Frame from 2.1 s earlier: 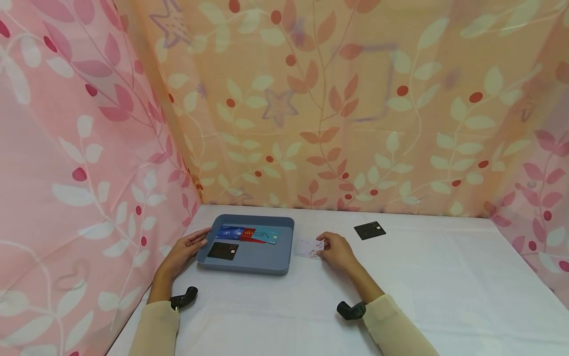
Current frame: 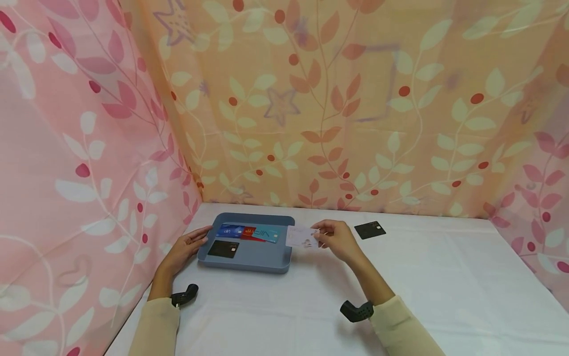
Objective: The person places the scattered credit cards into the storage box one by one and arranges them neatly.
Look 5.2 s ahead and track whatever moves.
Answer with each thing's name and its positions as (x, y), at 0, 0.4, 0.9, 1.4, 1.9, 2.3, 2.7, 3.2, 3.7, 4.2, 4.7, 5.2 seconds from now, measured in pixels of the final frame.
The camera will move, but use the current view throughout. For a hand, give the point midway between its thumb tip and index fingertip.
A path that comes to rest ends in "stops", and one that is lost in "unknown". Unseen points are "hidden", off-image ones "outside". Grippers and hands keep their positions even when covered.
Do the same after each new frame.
pale pink credit card: (302, 237) (294, 241) (284, 246) (278, 248) (273, 244) (267, 245) (263, 250) (257, 250) (253, 251) stops
right hand: (312, 233) (305, 238) (294, 241) (287, 243) (282, 238) (275, 239) (269, 241) (265, 243) (262, 244) stops

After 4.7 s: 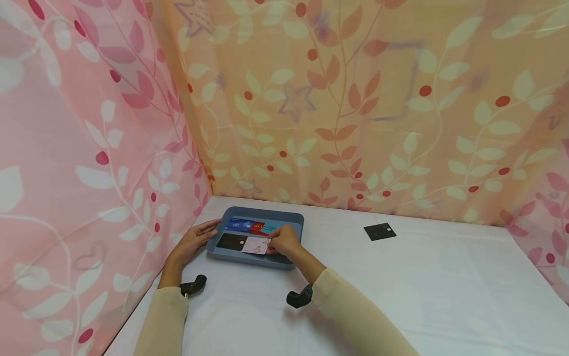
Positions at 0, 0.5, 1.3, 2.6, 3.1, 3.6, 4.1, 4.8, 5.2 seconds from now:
right hand: (265, 242) (269, 242) (269, 241) (270, 241) (285, 241) (304, 238) (322, 237) (351, 231) (374, 226)

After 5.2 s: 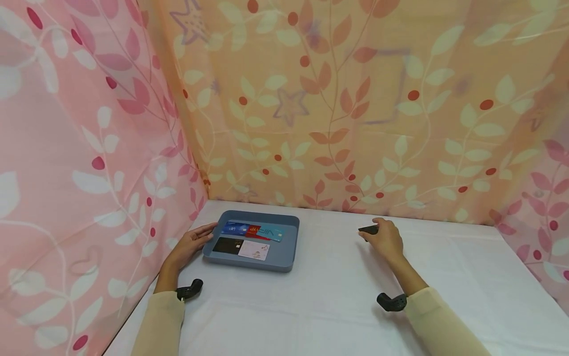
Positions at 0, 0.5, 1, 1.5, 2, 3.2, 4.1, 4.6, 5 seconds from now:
black credit card: (372, 230) (373, 230) (372, 230) (372, 231) (374, 233) (384, 249) (370, 253) (363, 255) (354, 254)
right hand: (368, 227) (376, 233) (375, 236) (377, 237) (378, 236) (393, 238) (383, 247) (376, 250) (367, 253)

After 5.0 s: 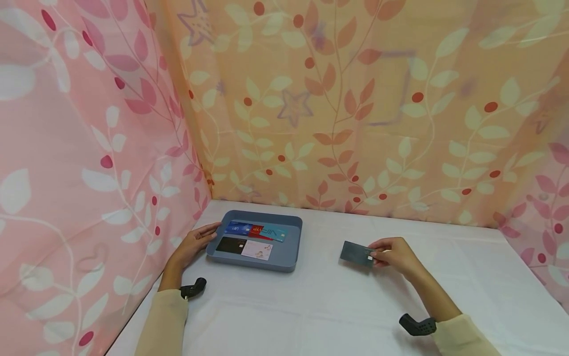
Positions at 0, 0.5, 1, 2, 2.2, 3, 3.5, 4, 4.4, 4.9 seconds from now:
black credit card: (357, 254) (343, 252) (327, 246) (297, 243) (291, 244) (281, 245) (276, 248) stops
right hand: (370, 254) (356, 251) (339, 244) (309, 240) (302, 240) (289, 242) (284, 245) stops

